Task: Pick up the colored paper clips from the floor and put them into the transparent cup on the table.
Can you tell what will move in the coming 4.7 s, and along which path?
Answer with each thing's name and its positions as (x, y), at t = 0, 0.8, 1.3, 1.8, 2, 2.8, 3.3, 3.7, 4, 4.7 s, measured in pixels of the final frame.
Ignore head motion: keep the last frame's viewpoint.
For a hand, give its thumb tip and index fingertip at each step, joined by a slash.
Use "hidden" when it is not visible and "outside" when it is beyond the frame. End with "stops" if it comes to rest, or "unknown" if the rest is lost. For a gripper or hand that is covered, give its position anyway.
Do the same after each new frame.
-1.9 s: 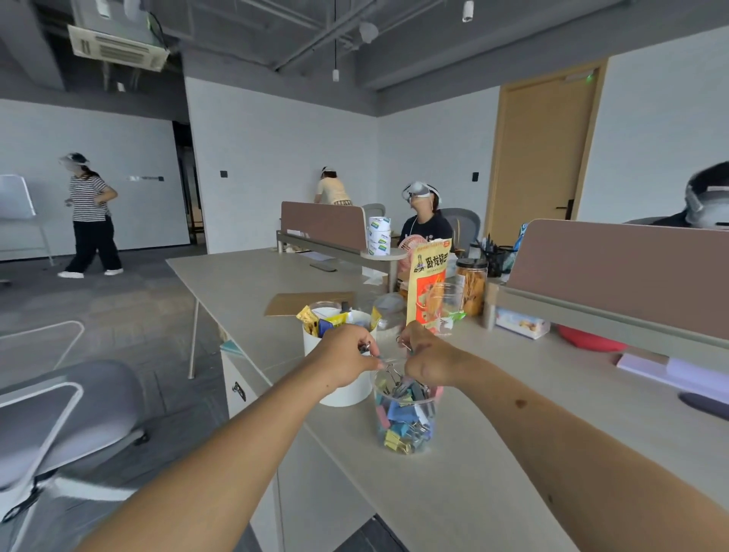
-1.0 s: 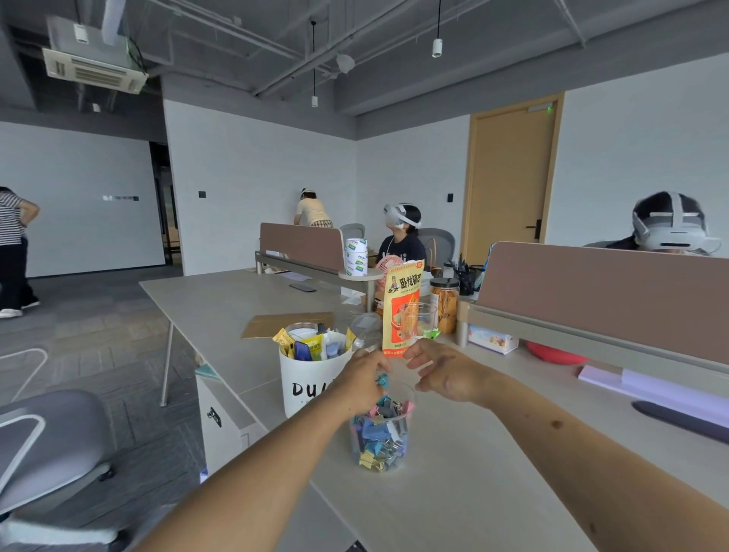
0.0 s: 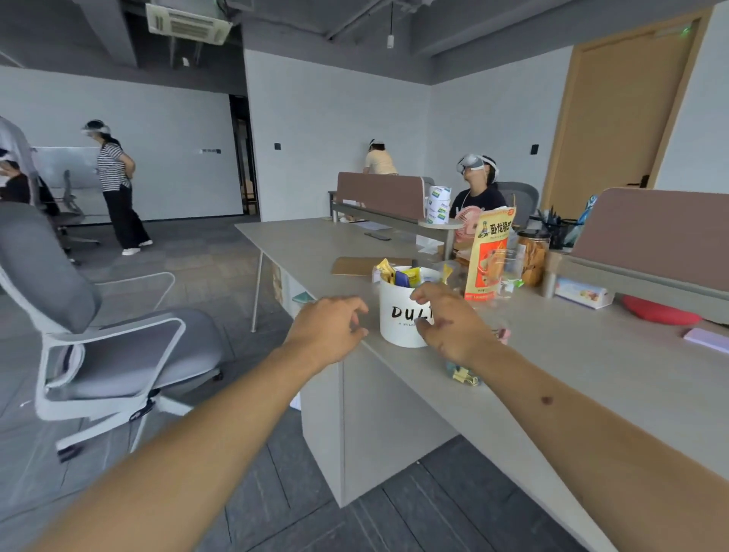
left hand: (367, 325)/(368, 308) (261, 475)/(264, 463) outside outside outside outside outside outside outside outside
right hand: (420, 320)/(414, 297) (298, 466)/(302, 452) outside outside outside outside outside outside outside outside

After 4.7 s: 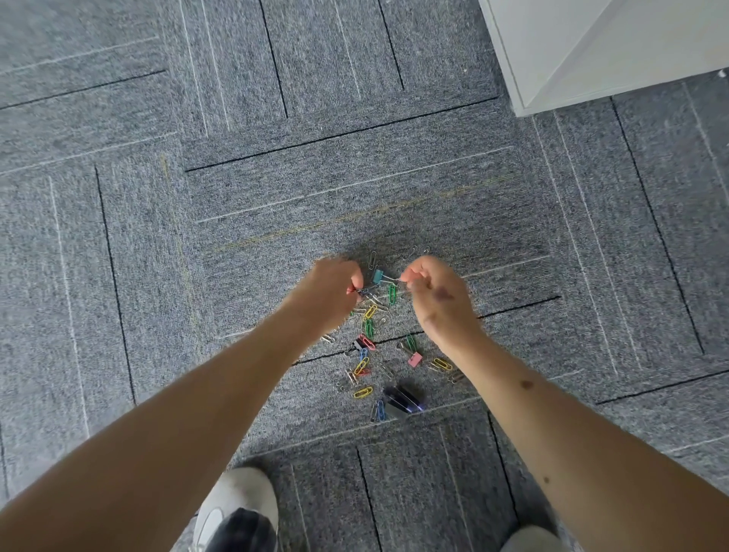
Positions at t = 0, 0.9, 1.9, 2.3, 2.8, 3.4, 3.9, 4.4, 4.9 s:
bunch of colored paper clips: (357, 291) (337, 286) (366, 259) (366, 258) (370, 270) (372, 264) (359, 274) (350, 293) (375, 256)
bunch of clips with teal binder clip: (406, 280) (408, 272) (450, 294) (450, 258) (433, 253) (435, 253) (441, 269) (437, 290) (418, 263)
left hand: (360, 291)/(360, 283) (340, 287)/(348, 273) (382, 263)/(369, 252) (377, 263)/(376, 264) (372, 276)/(376, 264) (372, 270)/(379, 259) (379, 282)/(373, 283) (355, 285)/(363, 285) (387, 264)/(382, 247)
right hand: (413, 277)/(402, 278) (395, 273)/(403, 262) (442, 273)/(445, 279) (436, 263)/(434, 260) (428, 257)/(415, 242) (424, 260)/(427, 253) (421, 272)/(427, 275) (433, 271)/(422, 272) (406, 264)/(414, 262)

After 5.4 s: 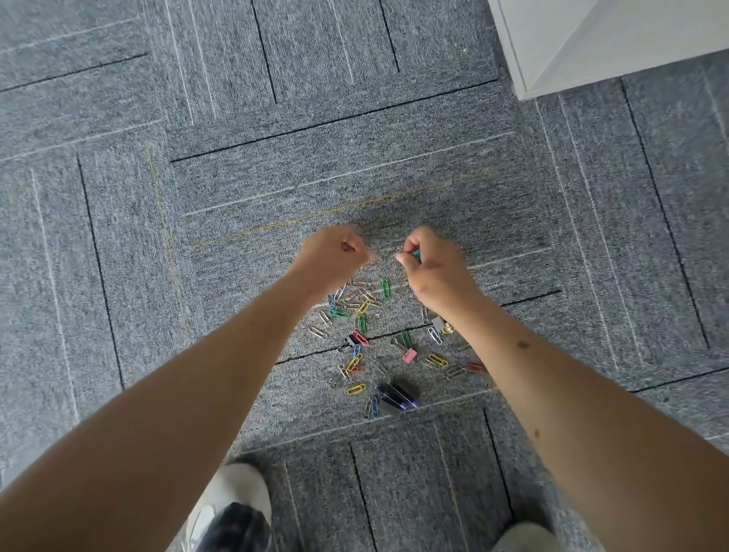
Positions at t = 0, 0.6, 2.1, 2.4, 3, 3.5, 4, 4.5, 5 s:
bunch of colored paper clips: (351, 248) (316, 296) (302, 299) (294, 297) (313, 298) (324, 293) (322, 296) (302, 296) (278, 297)
bunch of clips with teal binder clip: (415, 255) (416, 299) (392, 289) (382, 284) (390, 288) (394, 294) (380, 288) (368, 299) (366, 307)
left hand: (371, 249)/(366, 254) (317, 289)/(324, 288) (320, 299)/(317, 300) (310, 299)/(315, 287) (333, 305)/(320, 278) (341, 305)/(335, 281) (341, 304)/(334, 298) (317, 301)/(308, 301) (302, 294)/(294, 297)
right hand: (403, 251)/(406, 255) (399, 298)/(406, 304) (365, 291)/(369, 283) (363, 293)/(369, 281) (363, 299)/(378, 299) (379, 302)/(380, 299) (368, 298)/(371, 279) (359, 307)/(362, 296) (360, 310)/(366, 309)

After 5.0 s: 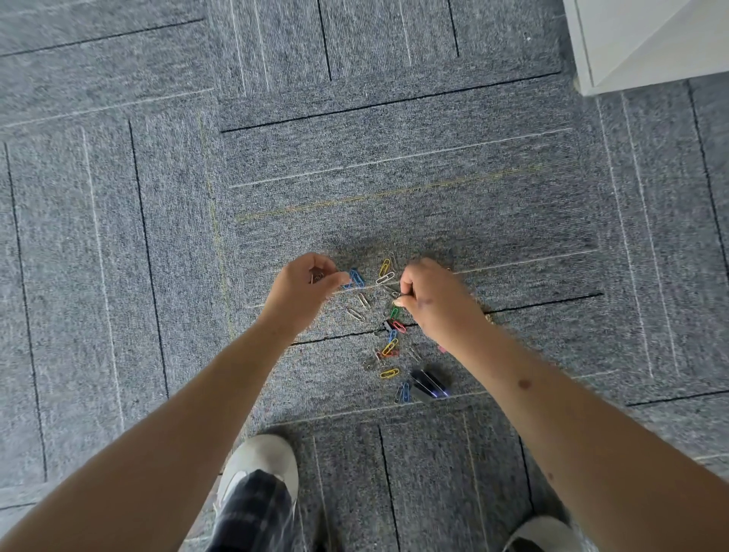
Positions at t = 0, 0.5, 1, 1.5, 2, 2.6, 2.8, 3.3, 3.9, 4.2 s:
bunch of colored paper clips: (322, 277) (325, 298) (336, 280) (348, 277) (354, 273) (412, 115) hidden hidden hidden hidden
bunch of clips with teal binder clip: (407, 294) (421, 296) (438, 288) (439, 286) (455, 308) outside hidden hidden hidden hidden
left hand: (346, 276)/(338, 277) (325, 287)/(340, 281) (344, 274)/(338, 271) (366, 277)/(356, 271) (377, 276)/(372, 286) (606, 114)/(539, 158) unknown
right hand: (400, 296)/(407, 295) (401, 297)/(410, 294) (420, 282)/(433, 284) (427, 288)/(431, 277) (445, 297)/(439, 293) outside unknown

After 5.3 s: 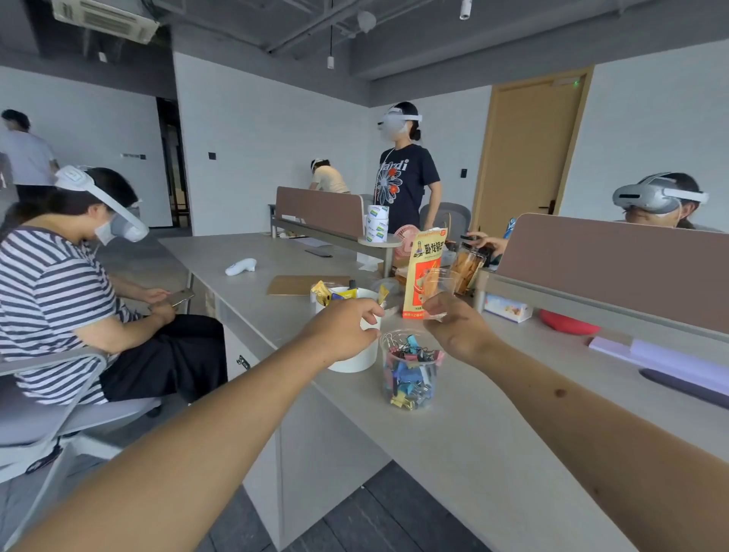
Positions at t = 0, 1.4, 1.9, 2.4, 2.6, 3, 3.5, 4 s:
left hand: (379, 331)/(383, 312) outside outside outside outside outside outside outside
right hand: (426, 321)/(424, 311) outside outside outside outside outside outside outside

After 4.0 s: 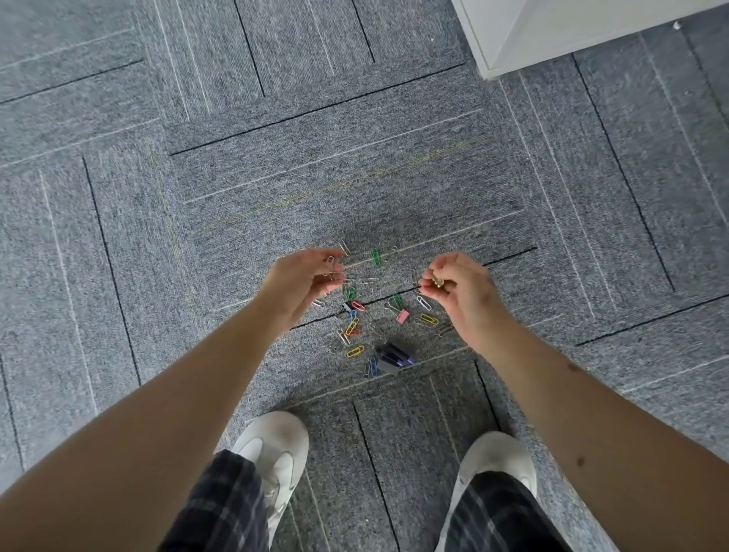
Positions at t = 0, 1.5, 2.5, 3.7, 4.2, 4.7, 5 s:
bunch of yellow and silver paper clips: (333, 266) (305, 300) (307, 282) (322, 264) (335, 238) (338, 245) (325, 265)
bunch of clips with yellow binder clip: (436, 281) (403, 312) (428, 309) (424, 292) (423, 273) (422, 275) (426, 281)
left hand: (332, 269)/(341, 259) (315, 298)/(316, 298) (320, 287)/(313, 280) (326, 256)/(331, 259) (345, 249)/(343, 237) (345, 247)/(346, 250) (339, 266)/(342, 269)
right hand: (435, 273)/(431, 268) (395, 317)/(403, 314) (421, 288)/(423, 298) (431, 264)/(417, 274) (410, 276)/(417, 276) (404, 278)/(409, 285) (410, 283)/(413, 284)

